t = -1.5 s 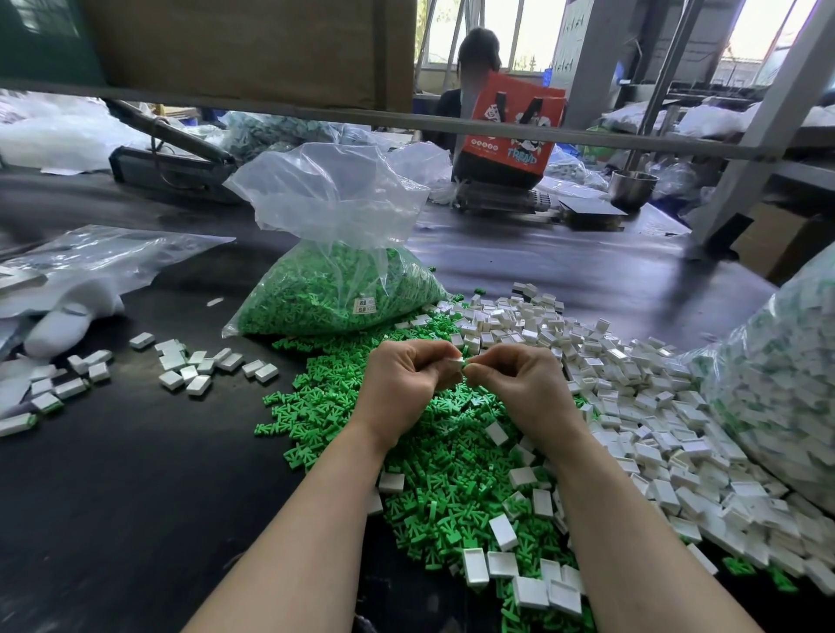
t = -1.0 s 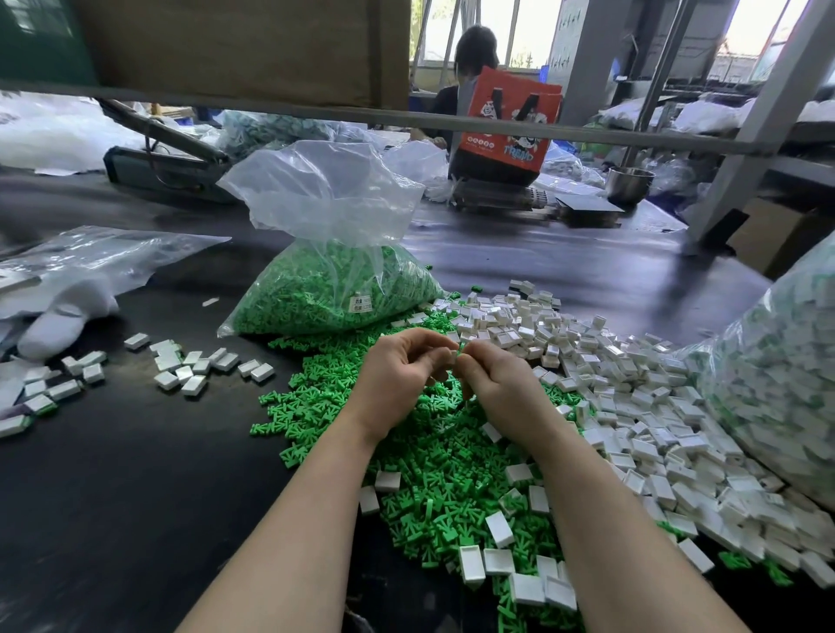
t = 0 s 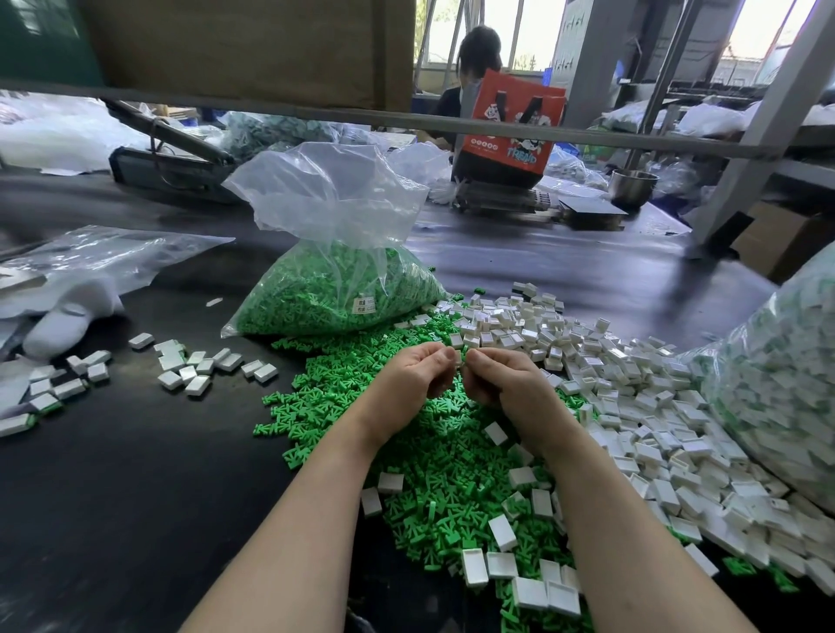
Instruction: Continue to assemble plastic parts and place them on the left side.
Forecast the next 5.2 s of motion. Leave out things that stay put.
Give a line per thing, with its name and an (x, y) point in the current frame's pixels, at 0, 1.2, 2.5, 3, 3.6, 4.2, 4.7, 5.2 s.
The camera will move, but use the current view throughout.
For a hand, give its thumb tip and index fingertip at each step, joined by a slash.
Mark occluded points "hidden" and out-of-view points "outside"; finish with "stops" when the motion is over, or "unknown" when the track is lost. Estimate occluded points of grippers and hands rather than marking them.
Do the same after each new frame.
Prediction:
white plastic housing with green insert: (461, 354) hidden hidden hidden hidden (444, 339) (341, 354) (250, 367)
left hand: (453, 349)/(454, 376) (457, 358)/(458, 380) (463, 352)/(468, 350) (465, 356)/(467, 354) (467, 360)/(475, 354) (445, 340)/(447, 343) (250, 352)/(252, 354) (347, 325)/(344, 328)
right hand: (466, 352)/(472, 389) (456, 363)/(455, 391) (466, 335)/(444, 370) (467, 338)/(447, 377) (467, 346)/(459, 383) (476, 327)/(457, 376) (493, 343)/(495, 356) (493, 360)/(500, 353)

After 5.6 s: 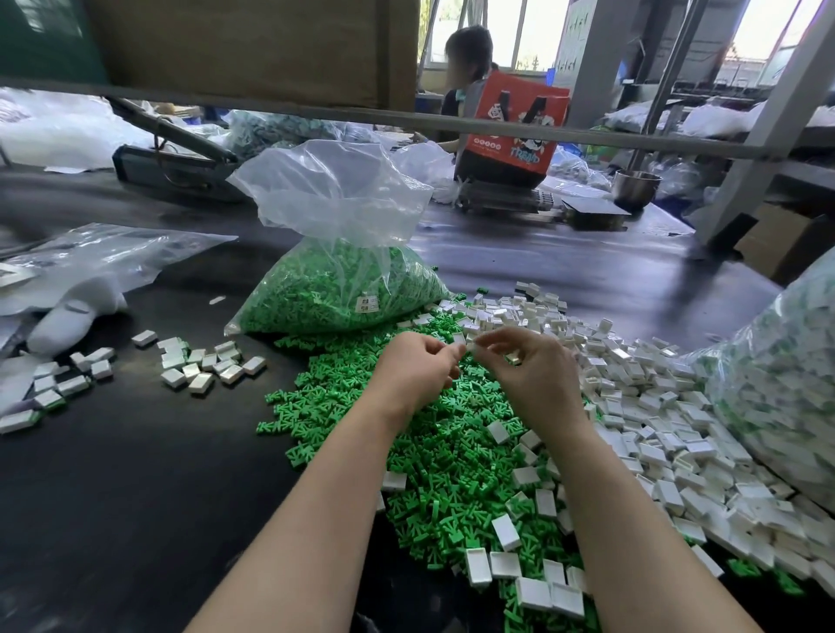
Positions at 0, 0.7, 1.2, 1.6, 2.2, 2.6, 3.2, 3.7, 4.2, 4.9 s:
white plastic housing: (467, 345) (450, 342) (443, 344) (448, 342) (456, 340) (468, 337) (469, 342) (468, 344) (463, 341) (459, 347)
left hand: (462, 344)/(462, 364) (462, 352)/(454, 341) (453, 360)/(444, 346) (449, 337)/(445, 339) (446, 340)/(448, 332) (470, 346)/(466, 335) (471, 343)/(466, 334) (467, 349)/(464, 340) (464, 345)/(459, 339) (461, 352)/(460, 341)
right hand: (471, 345)/(473, 338) (446, 394)/(446, 386) (441, 395)/(437, 367) (449, 394)/(443, 389) (479, 357)/(469, 346) (476, 347)/(474, 329) (485, 335)/(483, 336) (481, 341)/(480, 341) (484, 343)/(473, 331) (465, 357)/(468, 362)

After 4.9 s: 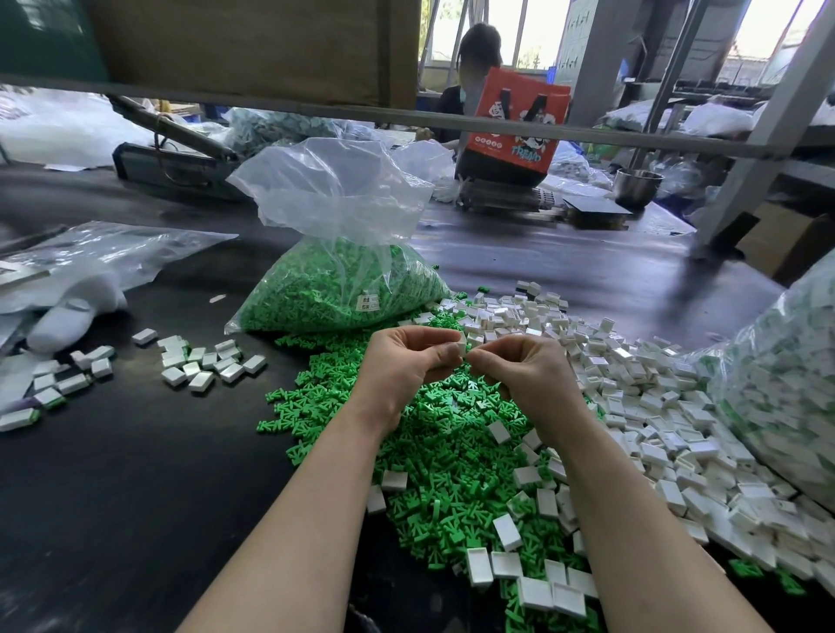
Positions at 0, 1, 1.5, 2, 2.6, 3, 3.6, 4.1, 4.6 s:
white plastic housing: (462, 346) (462, 380) (463, 349) (466, 355) hidden hidden (468, 352) (472, 345) (474, 349)
green plastic clip: (467, 350) (468, 380) (470, 350) (470, 353) hidden hidden (470, 349) (476, 345) (478, 347)
left hand: (463, 351)/(463, 340) (463, 381)/(465, 373) (462, 354)/(465, 345) (462, 351)/(465, 375) (465, 364)/(461, 384) (467, 364)/(467, 389) (471, 358)/(477, 376) (472, 354)/(476, 343) (476, 352)/(481, 350)
right hand: (467, 356)/(470, 361) (464, 384)/(464, 388) (470, 356)/(468, 364) (472, 355)/(466, 372) (469, 368)/(478, 389) (464, 362)/(470, 386) (474, 347)/(466, 371) (493, 320)/(460, 379) (480, 332)/(450, 372)

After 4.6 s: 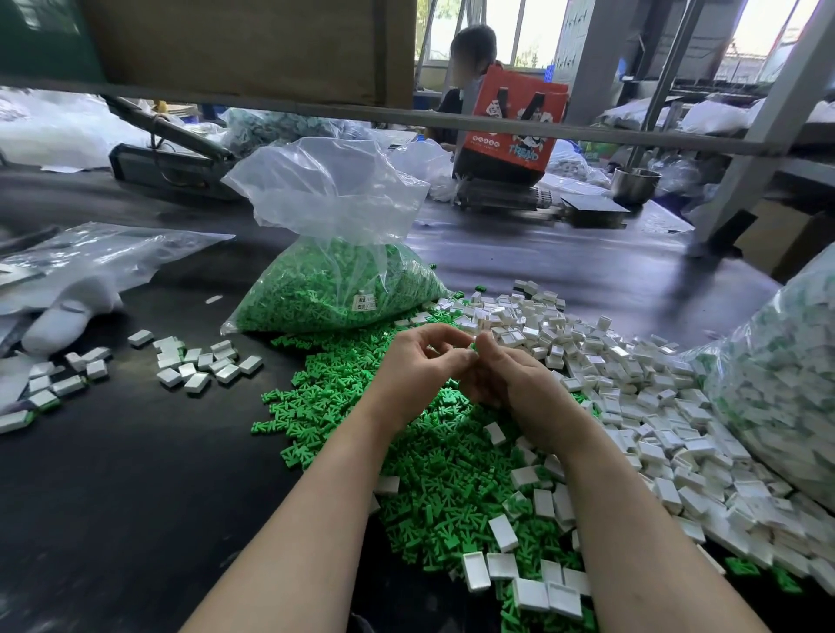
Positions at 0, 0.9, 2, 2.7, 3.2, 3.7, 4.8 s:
white plastic housing: (470, 348) hidden hidden hidden (250, 369) stops
white plastic housing: hidden hidden hidden hidden hidden (445, 337) (428, 337)
left hand: (472, 351)/(477, 349) (470, 358)/(475, 362) (359, 317)/(362, 323) (256, 359)/(261, 341) (441, 350)/(443, 349) (451, 346)/(450, 332) (441, 342)/(430, 336)
right hand: (476, 331)/(446, 371) (469, 349)/(445, 376) (482, 330)/(470, 363) (501, 353)/(497, 337) (487, 362)/(491, 354) (460, 367)/(458, 343) (469, 358)/(463, 363)

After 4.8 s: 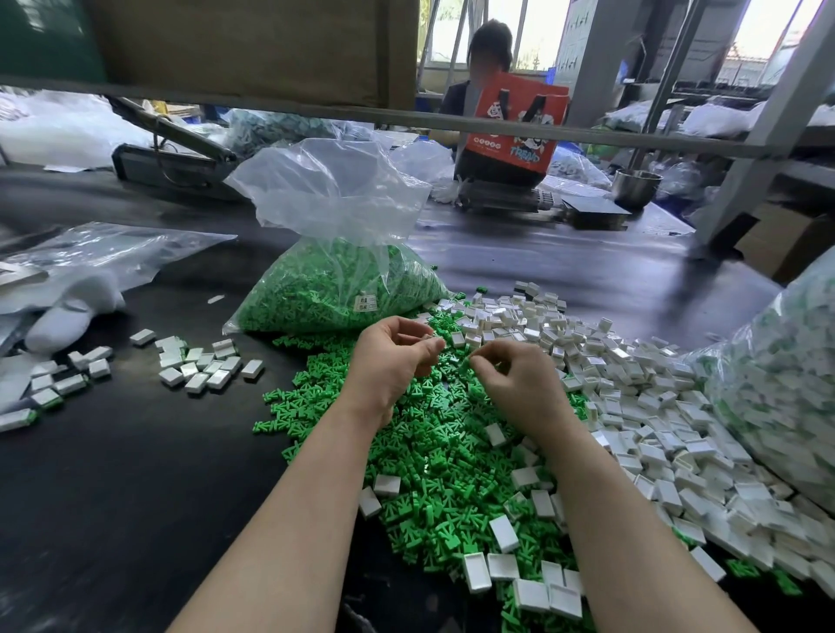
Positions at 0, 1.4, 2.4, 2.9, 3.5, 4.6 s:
white plastic housing: (429, 338) (466, 344) (461, 361) (463, 352) (473, 339) hidden
green plastic clip: (468, 359) (474, 341) (466, 360) (467, 349) (477, 336) hidden
left hand: (442, 343)/(431, 337) (465, 346)/(464, 342) (462, 364)/(462, 357) (462, 356)/(461, 350) (477, 340)/(474, 335) (470, 349)/(467, 352)
right hand: (469, 359)/(464, 364) (479, 335)/(477, 343) (465, 364)/(466, 367) (466, 354)/(464, 356) (484, 327)/(450, 353) (469, 340)/(446, 355)

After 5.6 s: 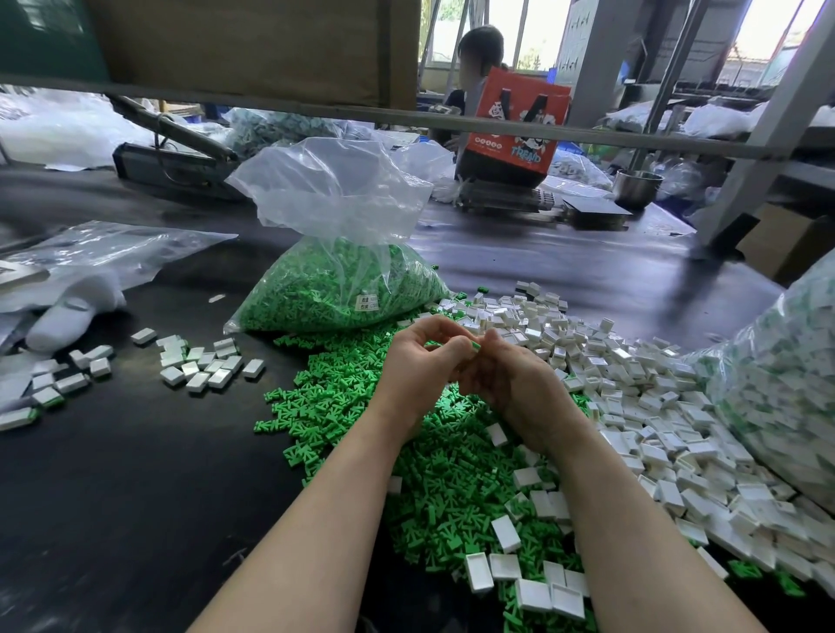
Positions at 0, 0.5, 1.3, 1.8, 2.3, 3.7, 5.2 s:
white plastic housing: (472, 346) (443, 331) (334, 348) (270, 358) stops
white plastic housing: hidden hidden hidden hidden hidden (443, 322) (466, 337)
left hand: (470, 350)/(475, 347) (438, 335)/(441, 333) (243, 362)/(252, 348) (385, 336)/(391, 338) (451, 364)/(454, 362) (446, 337)/(444, 319) (457, 335)/(463, 332)
right hand: (482, 329)/(451, 358) (479, 337)/(464, 357) (505, 344)/(504, 349) (530, 375)/(525, 357) (501, 361)/(486, 358) (448, 372)/(445, 367) (488, 337)/(485, 334)

